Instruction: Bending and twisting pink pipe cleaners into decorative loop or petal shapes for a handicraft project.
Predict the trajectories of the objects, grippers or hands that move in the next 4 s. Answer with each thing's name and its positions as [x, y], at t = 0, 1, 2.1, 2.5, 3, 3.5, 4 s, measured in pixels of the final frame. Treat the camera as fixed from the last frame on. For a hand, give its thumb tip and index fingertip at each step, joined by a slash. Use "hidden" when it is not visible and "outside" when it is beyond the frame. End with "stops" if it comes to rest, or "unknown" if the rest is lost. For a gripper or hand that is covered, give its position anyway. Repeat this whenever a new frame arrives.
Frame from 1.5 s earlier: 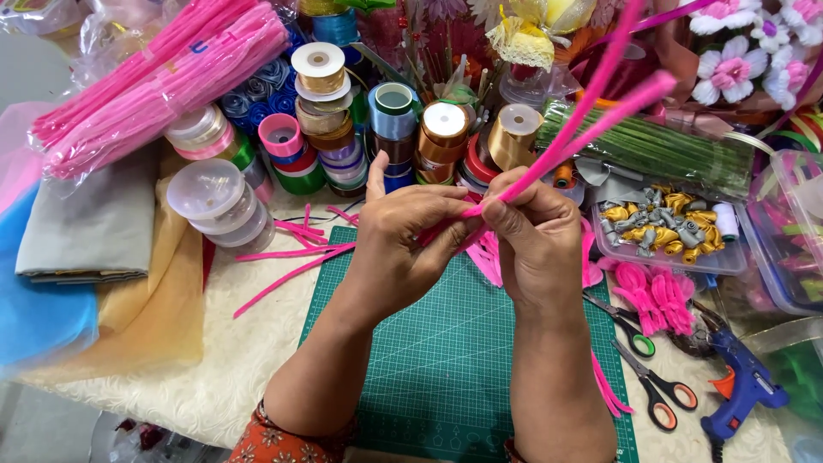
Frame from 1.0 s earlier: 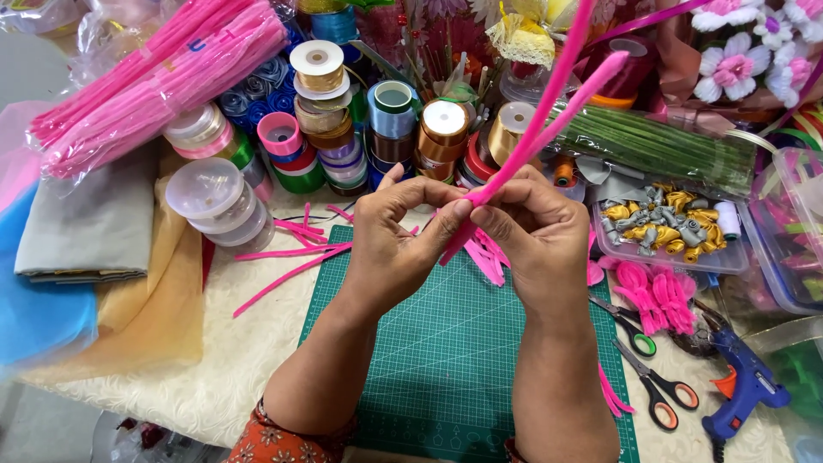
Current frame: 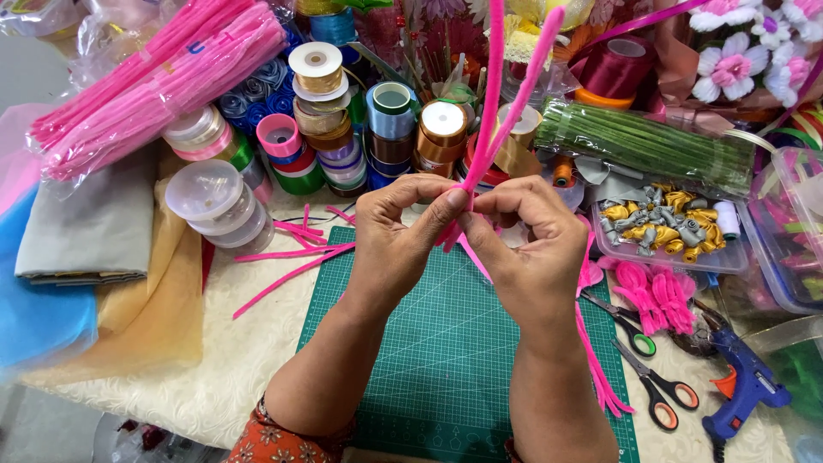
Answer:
pink pipe cleaner petal piece: [469, 188] [464, 186] [482, 200] [471, 219] [472, 207] [465, 211] [473, 228]
left hand: [464, 191]/[465, 191] [461, 188]/[468, 190] [478, 207]/[484, 215] [469, 226]/[468, 232] [467, 217]/[461, 213] [463, 217]/[462, 226] [470, 230]/[478, 240]
right hand: [455, 207]/[470, 205] [462, 207]/[459, 215] [474, 202]/[491, 201] [465, 227]/[464, 206] [472, 206]/[478, 212] [497, 212]/[491, 201] [467, 229]/[481, 220]

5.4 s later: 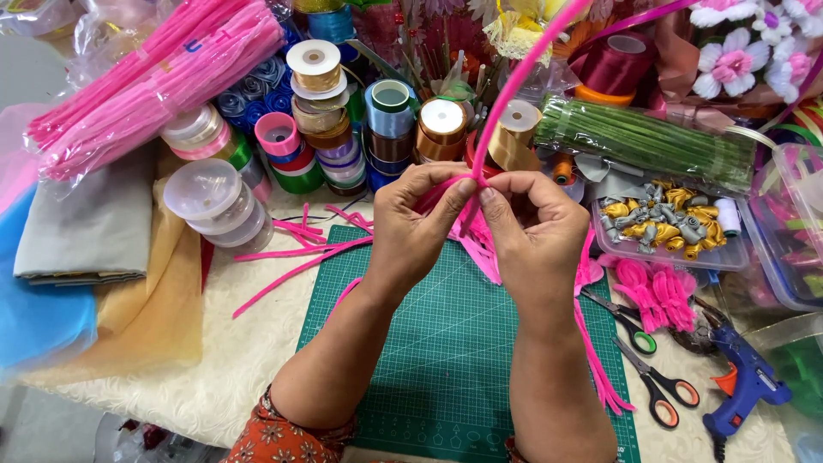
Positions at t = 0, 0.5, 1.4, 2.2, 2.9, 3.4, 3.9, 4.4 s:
pink pipe cleaner petal piece: [476, 180] [471, 184] [460, 172] [496, 194] [457, 164] [464, 175] [460, 179] [453, 183]
left hand: [475, 182]/[475, 179] [477, 190]/[475, 185] [463, 173]/[455, 175] [484, 197]/[479, 197] [459, 167]/[457, 158] [482, 183]/[471, 166] [457, 160]/[469, 157] [469, 172]/[463, 175]
right hand: [477, 188]/[475, 187] [472, 198]/[472, 199] [476, 188]/[492, 172] [559, 164]/[561, 176] [479, 185]/[487, 161] [485, 174]/[481, 170] [480, 177]/[479, 161] [466, 185]/[471, 170]

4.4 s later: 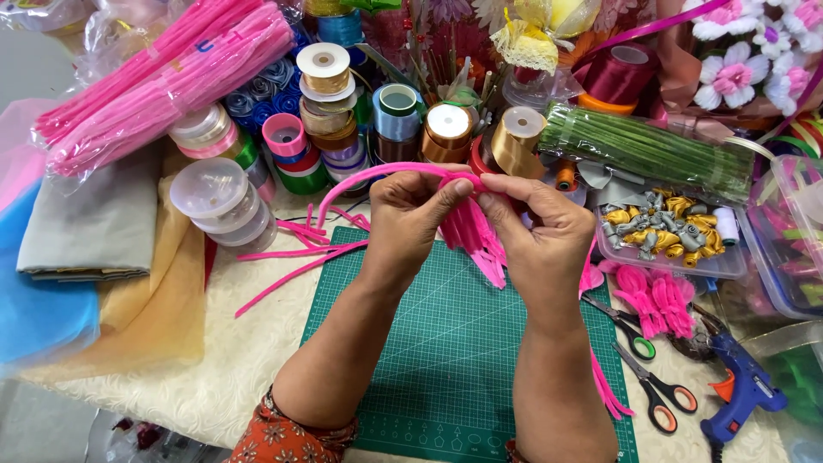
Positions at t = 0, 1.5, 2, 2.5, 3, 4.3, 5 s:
pink pipe cleaner petal piece: [463, 186] [453, 158] [438, 158] [439, 158] [453, 167] [447, 161] [440, 155]
left hand: [479, 176]/[472, 179] [466, 164]/[477, 166] [448, 157]/[463, 156] [445, 148]/[463, 151] [457, 183]/[449, 131] [466, 169]/[458, 148] [458, 162]/[454, 143]
right hand: [475, 189]/[481, 175] [466, 181]/[479, 174] [443, 189]/[455, 184] [443, 192]/[456, 188] [467, 189]/[476, 196] [460, 187]/[474, 178] [447, 189]/[458, 176]

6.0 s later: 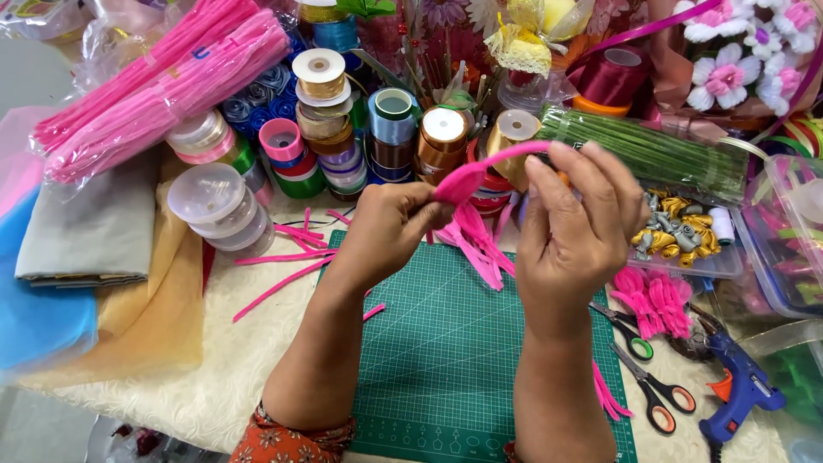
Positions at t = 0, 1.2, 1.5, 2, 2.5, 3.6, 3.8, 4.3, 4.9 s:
pink pipe cleaner petal piece: [460, 184] [464, 161] [454, 158] [457, 163] [446, 161] [433, 156] [445, 161] [431, 165] [435, 166]
left hand: [447, 208]/[455, 212] [474, 188]/[484, 196] [466, 183]/[480, 199] [475, 189]/[482, 212] [463, 184]/[475, 200] [464, 168]/[466, 161] [421, 155]/[420, 133] [405, 154]/[408, 131] [418, 161]/[395, 123]
right hand: [532, 169]/[527, 161] [518, 182]/[522, 174] [485, 186]/[484, 179] [505, 184]/[502, 178] [476, 198]/[470, 183] [459, 180]/[460, 184] [477, 177]/[481, 179] [462, 184]/[466, 183] [469, 181]/[469, 184]

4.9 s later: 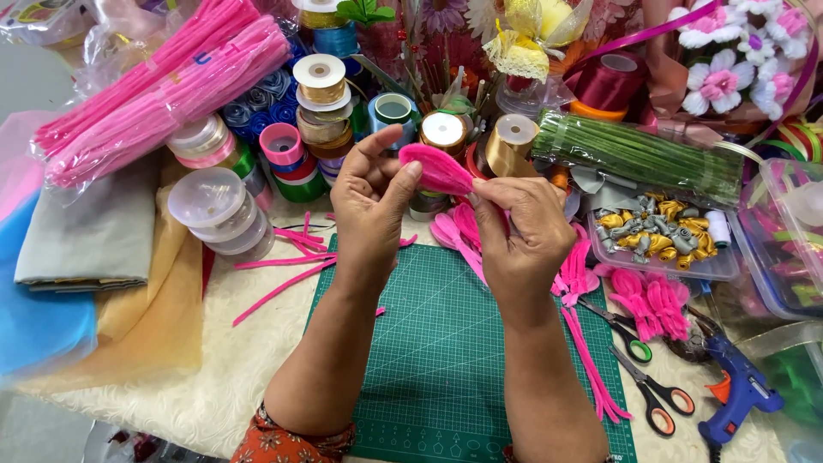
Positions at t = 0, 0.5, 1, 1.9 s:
pink pipe cleaner petal piece: [436, 170] [435, 167] [423, 171] [436, 245]
left hand: [419, 164]/[397, 127] [455, 182]/[413, 124] [457, 189]/[423, 128] [457, 238]/[461, 238]
right hand: [470, 185]/[470, 187] [469, 187]/[469, 190] [461, 191]/[461, 192] [456, 235]/[455, 229]

